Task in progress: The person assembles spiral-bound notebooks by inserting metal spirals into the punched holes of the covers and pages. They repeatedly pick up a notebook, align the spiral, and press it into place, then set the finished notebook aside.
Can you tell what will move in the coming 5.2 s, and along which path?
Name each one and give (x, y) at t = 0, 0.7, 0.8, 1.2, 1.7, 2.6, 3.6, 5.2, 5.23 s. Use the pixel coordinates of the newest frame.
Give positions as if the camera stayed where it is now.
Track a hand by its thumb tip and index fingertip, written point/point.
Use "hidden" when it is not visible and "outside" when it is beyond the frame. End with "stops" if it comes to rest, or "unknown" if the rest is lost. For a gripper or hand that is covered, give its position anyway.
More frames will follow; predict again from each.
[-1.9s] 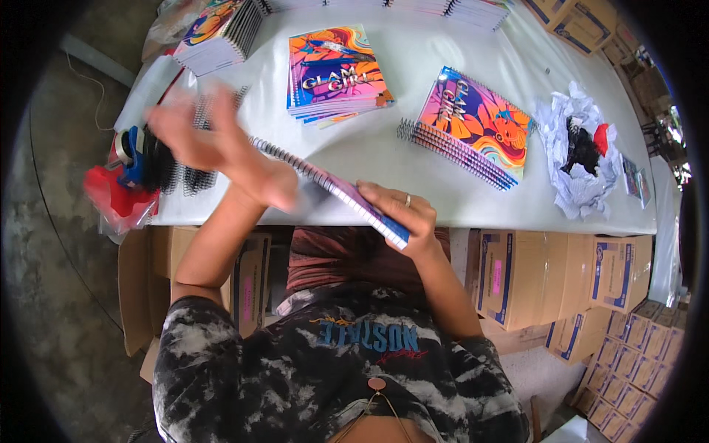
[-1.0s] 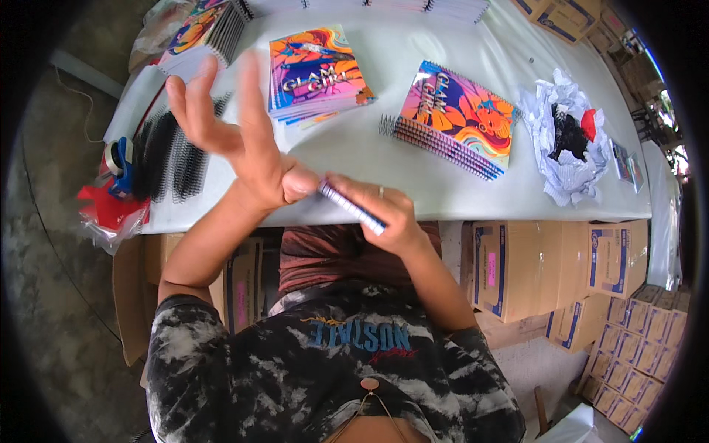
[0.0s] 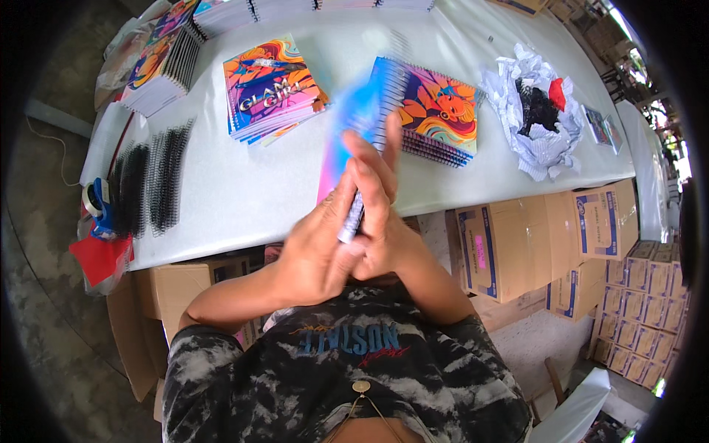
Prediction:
Glam Girl notebook: (357, 144) (356, 228) (354, 225) (340, 218) (422, 103) stops
black spiral coil: (382, 127) (355, 161) (352, 162) (374, 190) (414, 151) (402, 131) stops
left hand: (366, 243)/(350, 168) (331, 167)/(337, 159) (330, 166)/(336, 159) (330, 182)/(331, 173) (392, 59)/(351, 36) (276, 117)/(266, 97) (268, 194)/(265, 167) (210, 136)/(215, 170) (210, 136)/(211, 170)
right hand: (327, 231)/(327, 155) (347, 182)/(345, 166) (356, 180)/(357, 169) (342, 190)/(357, 181) (479, 130)/(492, 129) (466, 139)/(491, 138) (353, 181)/(353, 172) (352, 173)/(338, 153) (353, 174)/(338, 155)

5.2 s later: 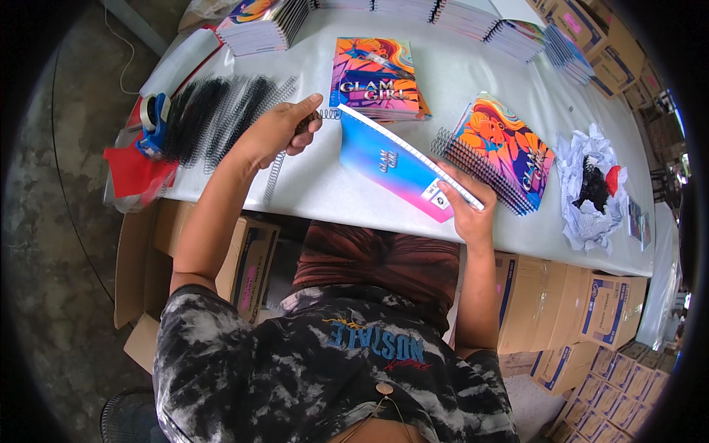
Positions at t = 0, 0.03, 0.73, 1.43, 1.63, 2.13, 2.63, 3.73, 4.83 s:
Glam Girl notebook: (399, 166) (399, 166) (401, 168) (401, 170) (399, 169) (397, 175) (389, 184) (370, 203) (373, 194)
black spiral coil: (290, 138) (290, 138) (275, 131) (280, 115) (277, 120) (298, 127) (295, 118) (315, 149) (330, 146)
left hand: (321, 97)/(312, 131) (320, 97)/(309, 129) (314, 82)/(314, 116) (328, 109)/(322, 112) (327, 130)/(338, 101) (325, 131)/(335, 109) (322, 140)/(334, 118) (335, 205)/(289, 122) (378, 248)/(367, 159)
right hand: (441, 186)/(438, 165) (441, 187)/(437, 166) (444, 188)/(441, 168) (443, 187)/(441, 167) (436, 191)/(433, 173) (428, 206)/(426, 180) (427, 206)/(422, 183) (400, 225)/(402, 205) (412, 214)/(403, 192)

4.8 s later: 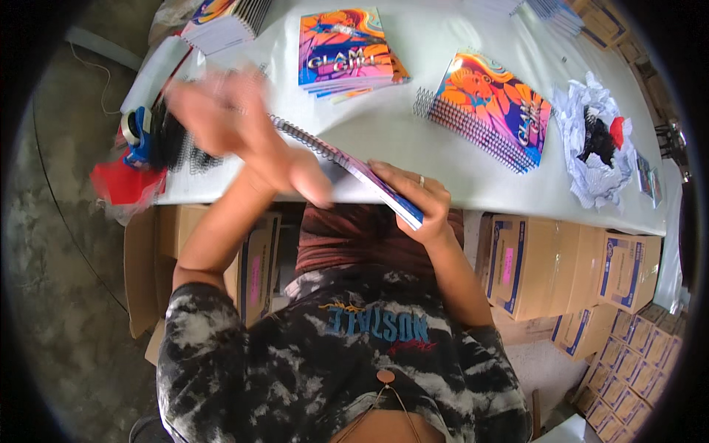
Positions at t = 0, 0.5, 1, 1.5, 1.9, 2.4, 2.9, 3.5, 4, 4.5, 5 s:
Glam Girl notebook: (349, 172) (354, 160) (358, 177) (367, 133) (399, 204) (391, 182) (521, 88) (499, 99) (492, 96) stops
Glam Girl notebook: hidden hidden hidden hidden hidden hidden hidden hidden (332, 47) (367, 129) (365, 148)
black spiral coil: (290, 131) (328, 136) (358, 176) (372, 129) (413, 137) (438, 166) (536, 38) (511, 70) (506, 66) stops
left hand: (362, 228)/(326, 137) (372, 251)/(373, 175) (371, 207)/(348, 130) (401, 260)/(382, 167) (390, 141)/(399, 135) (392, 152)/(392, 143) (471, 41)/(452, 22) (435, 83)/(427, 71) (286, 59)/(295, 42) (305, 132)/(285, 86) (251, 102)/(241, 98)
right hand: (395, 187)/(381, 165) (383, 188)/(378, 160) (365, 192)/(361, 162) (379, 182)/(390, 134) (415, 151)/(416, 144) (406, 164)/(417, 156) (586, 169)/(583, 149) (533, 145)/(541, 145) (498, 133)/(530, 122) (404, 153)/(404, 138) (403, 158)/(396, 141)

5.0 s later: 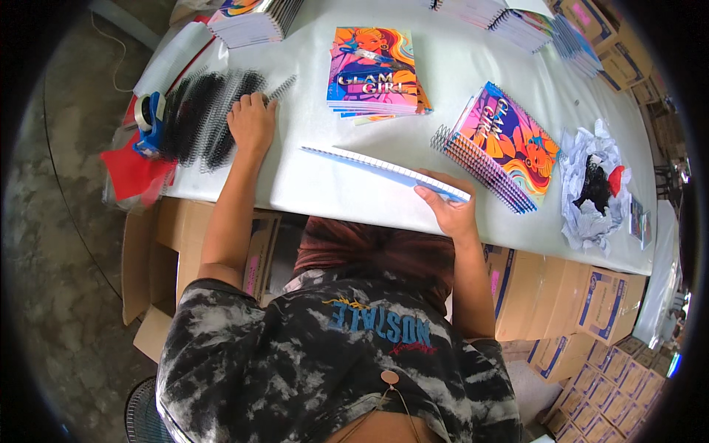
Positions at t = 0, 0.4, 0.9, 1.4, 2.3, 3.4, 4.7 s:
Glam Girl notebook: (385, 173) (401, 150) (400, 148) (403, 152) (398, 166) (385, 188) (390, 202)
black spiral coil: (269, 97) (235, 82) (295, 121) (289, 108) (308, 106) (318, 114) (320, 130)
left hand: (272, 101)/(262, 95) (235, 72)/(235, 79) (332, 102)/(330, 116) (334, 89)/(331, 100) (331, 118)/(347, 94) (346, 216)/(336, 146) (363, 239)/(363, 170)
right hand: (418, 188)/(415, 171) (439, 172)/(441, 150) (439, 172)/(441, 151) (439, 174)/(438, 155) (432, 189)/(426, 169) (416, 201)/(416, 183) (408, 212)/(411, 193)

